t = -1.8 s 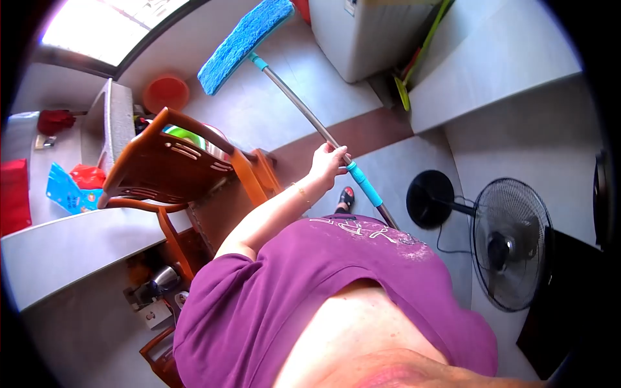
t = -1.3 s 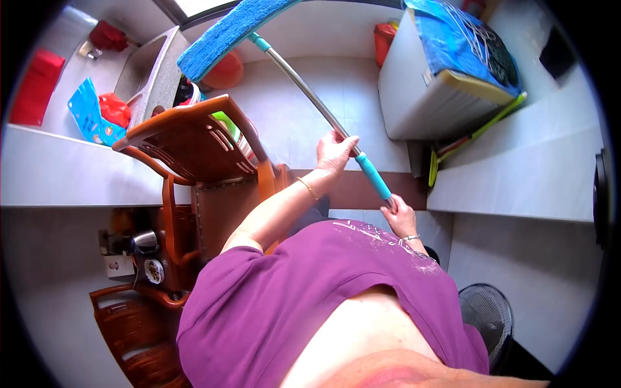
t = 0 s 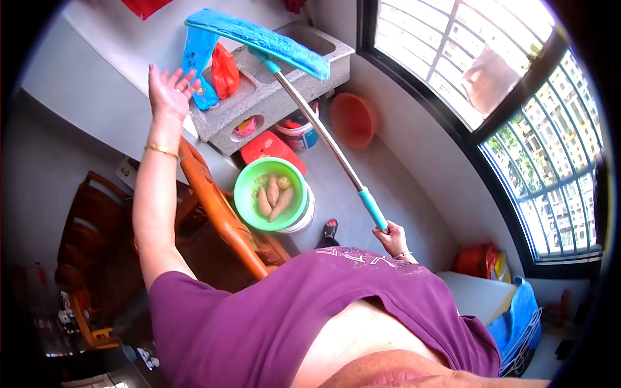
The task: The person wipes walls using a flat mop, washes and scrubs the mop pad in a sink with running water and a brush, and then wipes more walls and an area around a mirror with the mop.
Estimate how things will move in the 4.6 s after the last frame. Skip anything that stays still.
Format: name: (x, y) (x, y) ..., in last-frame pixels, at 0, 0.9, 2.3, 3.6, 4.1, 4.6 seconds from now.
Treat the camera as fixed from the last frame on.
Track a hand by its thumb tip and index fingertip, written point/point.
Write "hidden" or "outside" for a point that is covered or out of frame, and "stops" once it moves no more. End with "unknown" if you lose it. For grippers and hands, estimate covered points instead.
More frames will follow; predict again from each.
flat mop with blue pad: (312, 120) (319, 69) (303, 61) (290, 64) (292, 68) (293, 72)
left hand: (155, 63)/(167, 72) (263, 58)/(268, 65) (275, 56)/(274, 59) (249, 71)/(246, 75) unknown
right hand: (375, 230)/(383, 234) (389, 117)/(394, 120) (392, 83)/(397, 84) (299, 17)/(295, 7) unknown

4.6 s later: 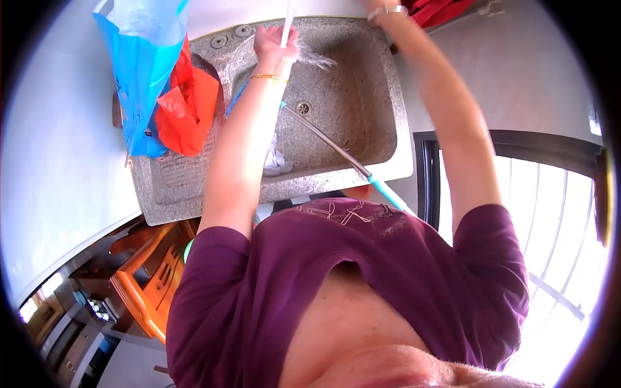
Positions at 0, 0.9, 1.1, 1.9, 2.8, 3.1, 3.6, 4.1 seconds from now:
flat mop with blue pad: (312, 129) (292, 114) (297, 117) (296, 117) (286, 122) (260, 106) (259, 92) (262, 90)
wooden scrub brush: (117, 112) (117, 112) (118, 108) (122, 99) (248, 174) (280, 109) (257, 99) (254, 107)
blue plastic rice bag: (144, 73) (144, 73) (137, 109) (191, 77) (144, 104) stops

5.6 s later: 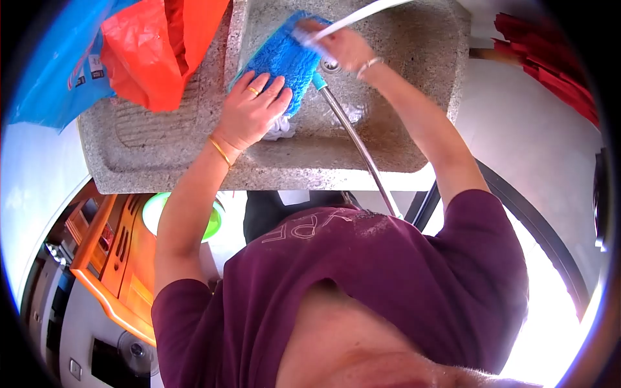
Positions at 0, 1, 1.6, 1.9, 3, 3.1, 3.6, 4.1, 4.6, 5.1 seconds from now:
flat mop with blue pad: (330, 101) (328, 99) (323, 101) (322, 107) (352, 109) (363, 107) (411, 107) (439, 137) (426, 154) (436, 158)
wooden scrub brush: (310, 32) (311, 11) (314, 12) (292, 44) (372, 109) (382, 107) (425, 126) (431, 170) (427, 182) (440, 171)
left hand: (278, 102)/(285, 92) (279, 106)/(288, 95) (279, 108)/(288, 98) (277, 108)/(286, 97) (287, 112)/(309, 97) (291, 114)/(318, 96) (319, 88)/(332, 82) (375, 119)/(376, 91) (428, 39)/(417, 55) (483, 66)/(483, 44)
right hand: (310, 40)/(307, 26) (305, 17)/(307, 7) (309, 18)/(309, 8) (293, 52)/(289, 36) (383, 105)/(360, 98) (392, 108)/(372, 98) (434, 134)/(428, 109) (444, 180)/(441, 154) (443, 192)/(421, 163) (455, 178)/(434, 152)

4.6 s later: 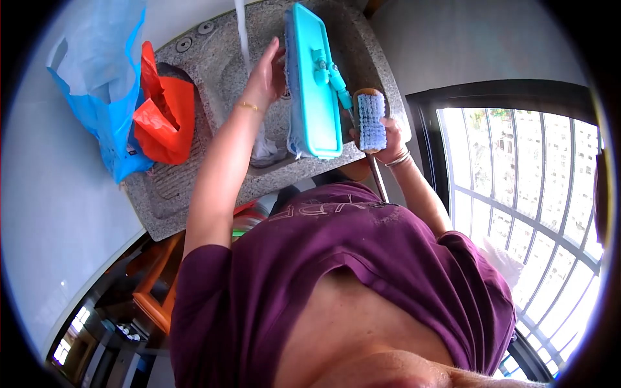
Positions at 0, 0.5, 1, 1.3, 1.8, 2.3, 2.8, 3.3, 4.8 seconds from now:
flat mop with blue pad: (346, 101) (356, 98) (308, 119) (297, 123) (296, 129) (300, 129) (282, 125) (273, 113) (267, 113)
wooden scrub brush: (370, 120) (379, 107) (334, 120) (316, 110) (315, 73) (297, 75) (277, 74) (244, 83) (245, 72)
left hand: (278, 39)/(298, 50) (311, 22)/(306, 11) (222, 60)/(215, 54) (186, 87)/(191, 93) (187, 106)/(196, 108) (183, 134)/(193, 117) (208, 124)/(195, 123) (219, 121)/(212, 117) (216, 124)/(215, 124)
right hand: (384, 118)/(358, 111) (393, 104)/(366, 99) (347, 110)/(318, 117) (329, 101)/(296, 101) (325, 68)/(296, 67) (306, 67)/(292, 68) (276, 78)/(272, 74) (244, 91)/(241, 84) (242, 76)/(239, 68)

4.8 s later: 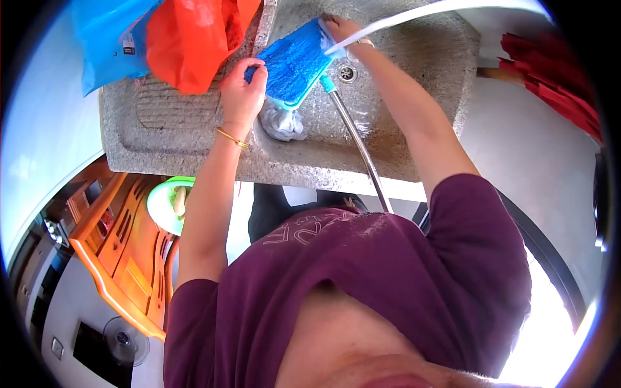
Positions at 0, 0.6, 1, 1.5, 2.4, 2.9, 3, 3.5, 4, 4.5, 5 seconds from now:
flat mop with blue pad: (336, 100) (336, 99) (343, 111) (354, 126) (309, 57) (334, 97) (334, 98) (337, 100) (338, 105) (340, 102) (343, 104)
wooden scrub brush: (328, 27) (293, 35) (371, 39) hidden (279, 89) (338, 28) (342, 27) (276, 38) (334, 27) (316, 42) (318, 40)
left hand: (265, 69)/(263, 67) (268, 70)/(256, 60) (257, 66)/(248, 59) (267, 66)/(262, 59) (268, 72)/(265, 62) (263, 73)/(251, 62) (261, 72)/(249, 62) (261, 75)/(258, 66) (259, 75)/(256, 66) (270, 77)/(251, 65) (295, 106)/(294, 103)
right hand: (322, 29)/(323, 18) (291, 41)/(291, 24) (359, 39)/(366, 34) unknown

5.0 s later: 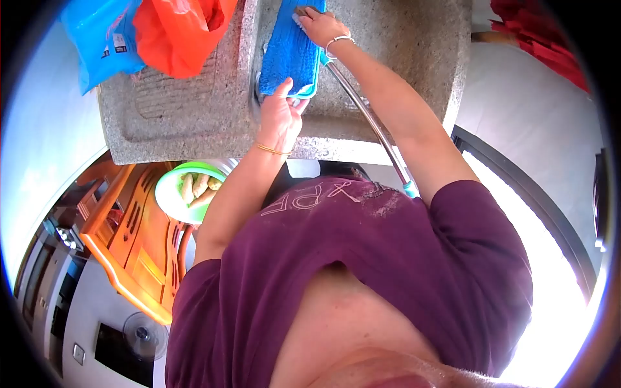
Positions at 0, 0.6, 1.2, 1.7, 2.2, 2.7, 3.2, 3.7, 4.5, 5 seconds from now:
flat mop with blue pad: (336, 74) (300, 38) (336, 80) (336, 83) (340, 96) (352, 110) (364, 95) (384, 77) (361, 98) (363, 111)
wooden scrub brush: (305, 16) (282, 54) (353, 9) (293, 17) (359, 24) (400, 105) (387, 127) (387, 128) (384, 127) (389, 69)
left hand: (287, 79)/(287, 77) (294, 84)/(291, 78) (289, 91)/(277, 74) (290, 95)/(273, 76) (278, 97)/(269, 74) (248, 94)/(248, 66) (245, 40)/(254, 35) (283, 28)/(301, 37) outside/(342, 7) (311, 22)/(350, 44)
right hand: (301, 18)/(306, 9) (282, 61)/(280, 47) (346, 12)/(350, 2) (291, 24)/(289, 14) (350, 32)/(353, 20) (414, 94)/(384, 86) (408, 126)/(375, 108) (391, 135)/(384, 110) (397, 132)/(373, 109) (409, 67)/(385, 47)

